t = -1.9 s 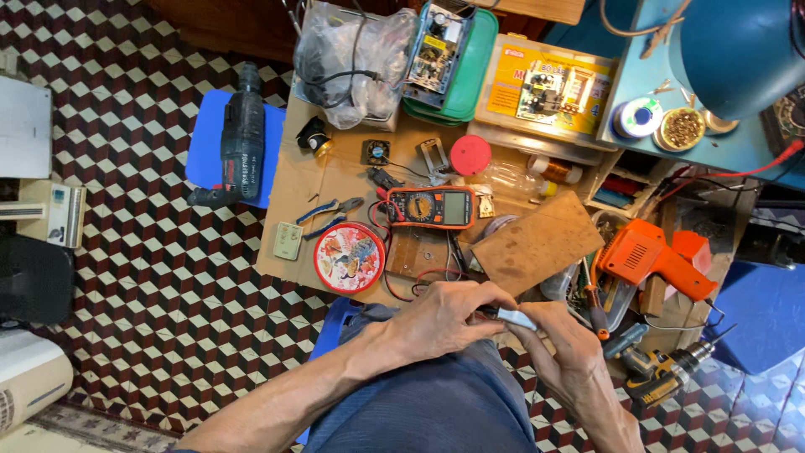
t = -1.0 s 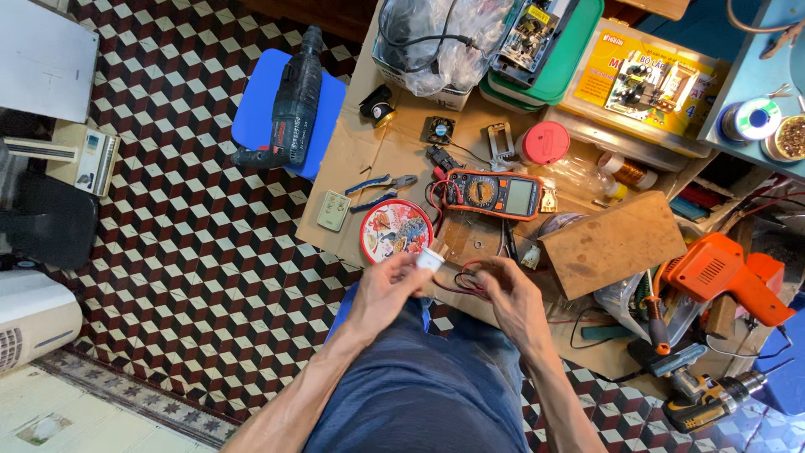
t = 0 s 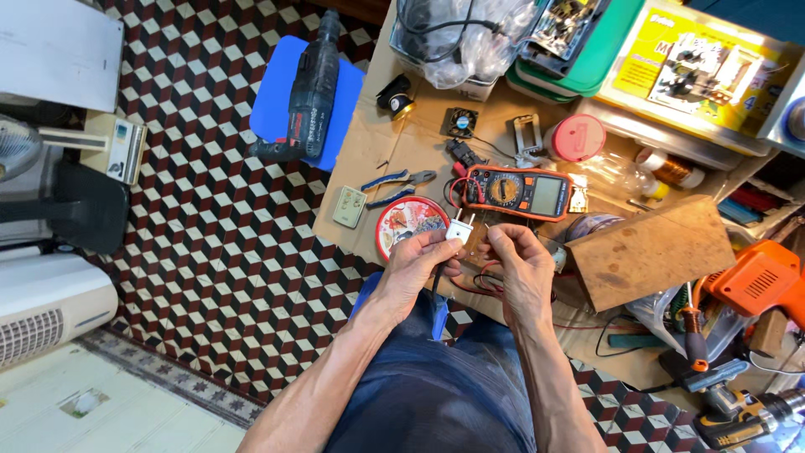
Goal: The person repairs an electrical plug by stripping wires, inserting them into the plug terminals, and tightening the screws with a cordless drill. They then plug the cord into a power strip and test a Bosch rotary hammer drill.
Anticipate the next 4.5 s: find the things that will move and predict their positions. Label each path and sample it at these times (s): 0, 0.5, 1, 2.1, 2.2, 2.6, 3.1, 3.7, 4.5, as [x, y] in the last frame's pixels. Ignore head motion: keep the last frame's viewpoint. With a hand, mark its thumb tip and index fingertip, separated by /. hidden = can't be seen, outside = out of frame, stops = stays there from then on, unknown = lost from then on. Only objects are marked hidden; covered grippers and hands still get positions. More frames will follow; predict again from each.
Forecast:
white plug with black cord: [459, 232] [484, 238] [497, 231] [527, 232] [517, 219] [448, 213] outside [722, 250] [697, 237]
left hand: [451, 243]/[462, 241] [470, 246]/[485, 240] [483, 237]/[501, 231] [518, 242]/[524, 231] [510, 233]/[515, 223] [446, 225]/[451, 220] [538, 30]/[567, 47] [707, 255]/[705, 257] [695, 243]/[692, 245]
right hand: [497, 233]/[493, 233] [497, 248]/[489, 243] [510, 237]/[502, 232] [547, 235]/[526, 231] [538, 225]/[523, 231] [478, 262]/[481, 251] [479, 252]/[486, 250] [740, 269]/[740, 267] [725, 247]/[717, 243]

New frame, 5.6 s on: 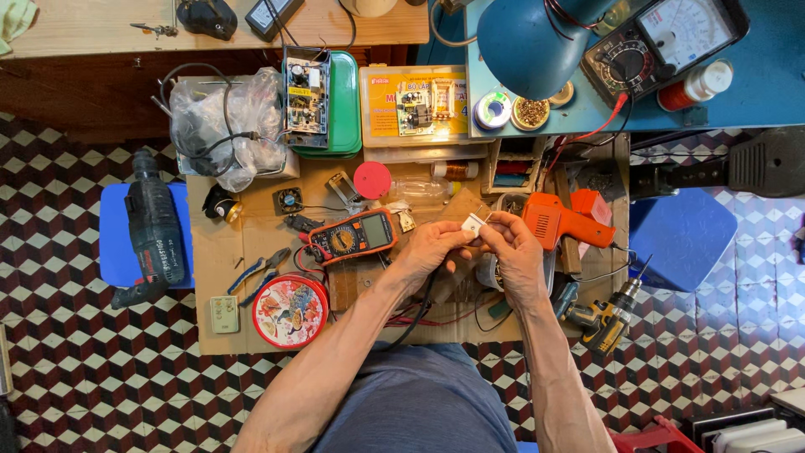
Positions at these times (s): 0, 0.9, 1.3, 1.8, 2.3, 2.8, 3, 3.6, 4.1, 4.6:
white plug with black cord: [473, 225] [490, 233] [481, 239] [530, 270] [503, 256] [442, 238] [426, 234] [396, 242] [398, 246] [411, 245]
yellow and black cordless drill: [605, 325] [605, 325] [605, 325] [614, 320] [663, 359] [681, 325] [631, 302] [605, 287] [606, 285] [619, 296]
left hand: [471, 232]/[481, 235] [485, 242]/[484, 236] [477, 247]/[484, 241] [514, 277]/[529, 267] [491, 262]/[514, 254] [428, 242]/[457, 230] [409, 240]/[440, 229] [382, 247]/[410, 236] [387, 251]/[415, 240] [396, 247]/[427, 240]
right hand: [487, 229]/[489, 216] [541, 317]/[531, 305] [584, 358]/[575, 351] [597, 304]/[572, 304] [630, 360]/[643, 335] [657, 349]/[636, 313] [610, 327]/[595, 290] [591, 312]/[570, 278] [582, 316]/[564, 283] [586, 327]/[573, 289]

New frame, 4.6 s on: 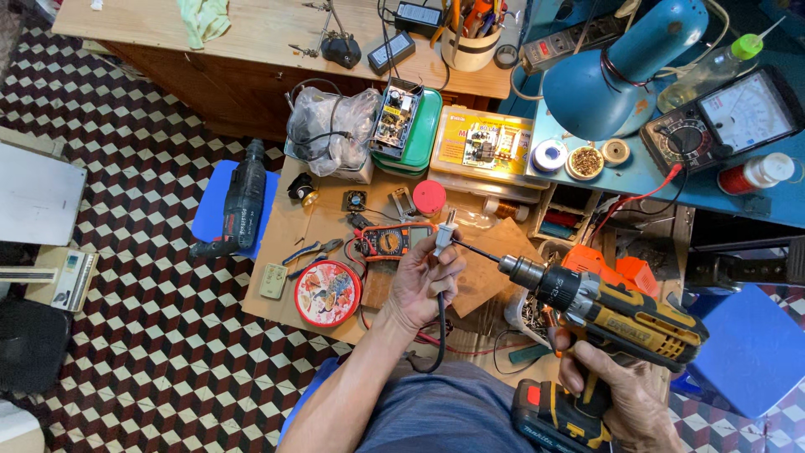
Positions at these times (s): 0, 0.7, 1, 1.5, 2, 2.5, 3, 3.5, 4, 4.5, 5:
white plug with black cord: [444, 237] [448, 238] [467, 237] [498, 250] [498, 252] [498, 251] [498, 254] [499, 256] [504, 261] [511, 265] [478, 271]
yellow and black cordless drill: [619, 327] [616, 328] [622, 334] [641, 360] [596, 296] [583, 290] [566, 264] [560, 270] outside [643, 417] [627, 368]
left hand: [432, 235]/[458, 236] [435, 236]/[461, 238] [452, 236]/[472, 239] [492, 260]/[489, 239] [492, 262]/[492, 246] [491, 263]/[491, 248] [497, 265]/[489, 252] [500, 267]/[490, 254] [504, 271]/[499, 253] [512, 279]/[510, 272] [480, 280]/[489, 278]
right hand: [580, 346]/[578, 315] [576, 343]/[576, 312] [583, 350]/[583, 326] [595, 364]/[592, 353] [555, 315]/[559, 308] [550, 311]/[562, 305] [555, 294]/[567, 278] [549, 279]/[550, 231] [723, 439]/[727, 421] [643, 403]/[632, 390] [597, 360]/[586, 357]

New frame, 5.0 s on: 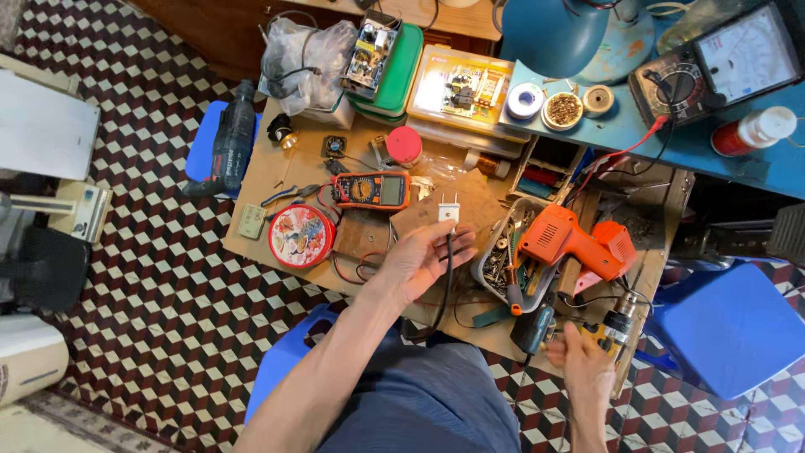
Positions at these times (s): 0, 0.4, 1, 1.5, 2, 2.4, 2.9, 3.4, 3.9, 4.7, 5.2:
white plug with black cord: [448, 214] [207, 134] outside [32, 400] [222, 407] [402, 409] outside outside outside outside outside
yellow and black cordless drill: [606, 338] [620, 367] stops
left hand: [448, 223]/[460, 223] [225, 161]/[231, 157] outside [41, 407]/[73, 371] [228, 419]/[245, 396] [387, 445]/[405, 384] [407, 406]/[428, 377] [423, 308]/[438, 301] [643, 412]/[616, 406] outside outside
right hand: [570, 322]/[561, 320] [446, 349]/[445, 348] outside [460, 419]/[456, 412] [409, 411]/[414, 380] [391, 447]/[399, 407] outside unknown

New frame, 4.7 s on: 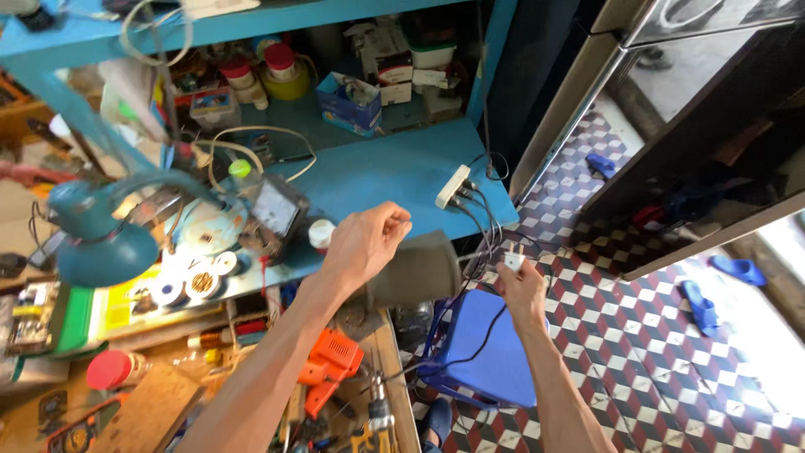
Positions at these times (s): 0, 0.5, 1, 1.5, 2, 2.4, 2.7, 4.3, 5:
white plug with black cord: [513, 262] [476, 228] [468, 237] [496, 257] [502, 256] [450, 214] [440, 208] hidden hidden
white power strip: [453, 186] [432, 193] [438, 197] [436, 193] [430, 193] [431, 196] [434, 196] hidden hidden
black plug with cord: [454, 203] [454, 203] [441, 213] [461, 231] hidden hidden hidden hidden hidden
left hand: [409, 227]/[404, 218] [430, 213]/[428, 184] [424, 208]/[428, 186] [423, 204]/[426, 179] [419, 204]/[420, 191] [419, 206]/[421, 198] [418, 208]/[420, 197] outside/[263, 438] outside
right hand: [499, 264]/[500, 265] [469, 231]/[477, 226] [465, 239]/[474, 236] [484, 261]/[492, 271] [491, 259]/[495, 263] [450, 219]/[457, 216] [439, 212]/[441, 205] outside/[435, 447] outside

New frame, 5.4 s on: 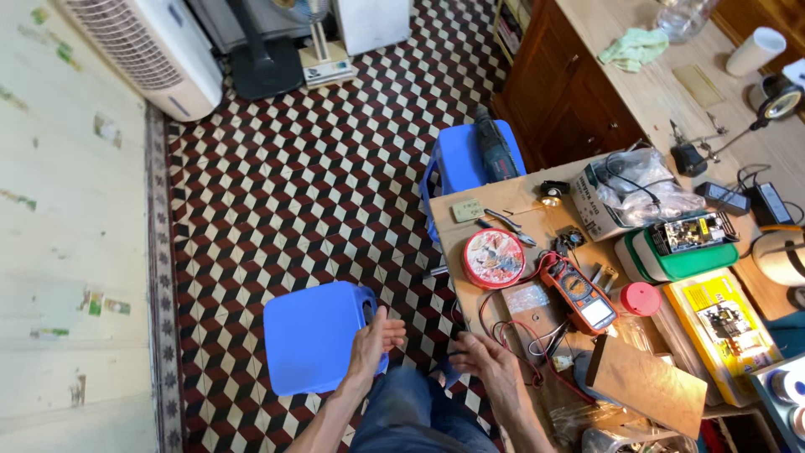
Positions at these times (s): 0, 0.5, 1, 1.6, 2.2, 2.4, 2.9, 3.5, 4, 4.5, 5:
Bosch rotary hammer drill: [494, 151] [494, 151] [494, 151] [497, 136] [470, 106] [474, 121] [486, 188] [487, 292] [501, 292] [507, 302] [498, 296]
left hand: [382, 310]/[402, 325] [455, 176]/[454, 188] [501, 116]/[470, 127] [519, 115]/[481, 124] [488, 64]/[480, 93] [494, 51]/[493, 90] [508, 79]/[513, 124] [579, 190]/[567, 218] [584, 228]/[565, 248] [582, 234]/[567, 253] [554, 218]/[547, 236]
right hand: [471, 340]/[459, 339] [502, 237]/[491, 242] [486, 219]/[482, 226] [484, 232]/[481, 239] [457, 135]/[481, 147] [440, 149]/[466, 155] [415, 225]/[465, 248] [445, 349]/[447, 325] [479, 345]/[467, 321] [502, 394]/[493, 350] [508, 406]/[487, 354]

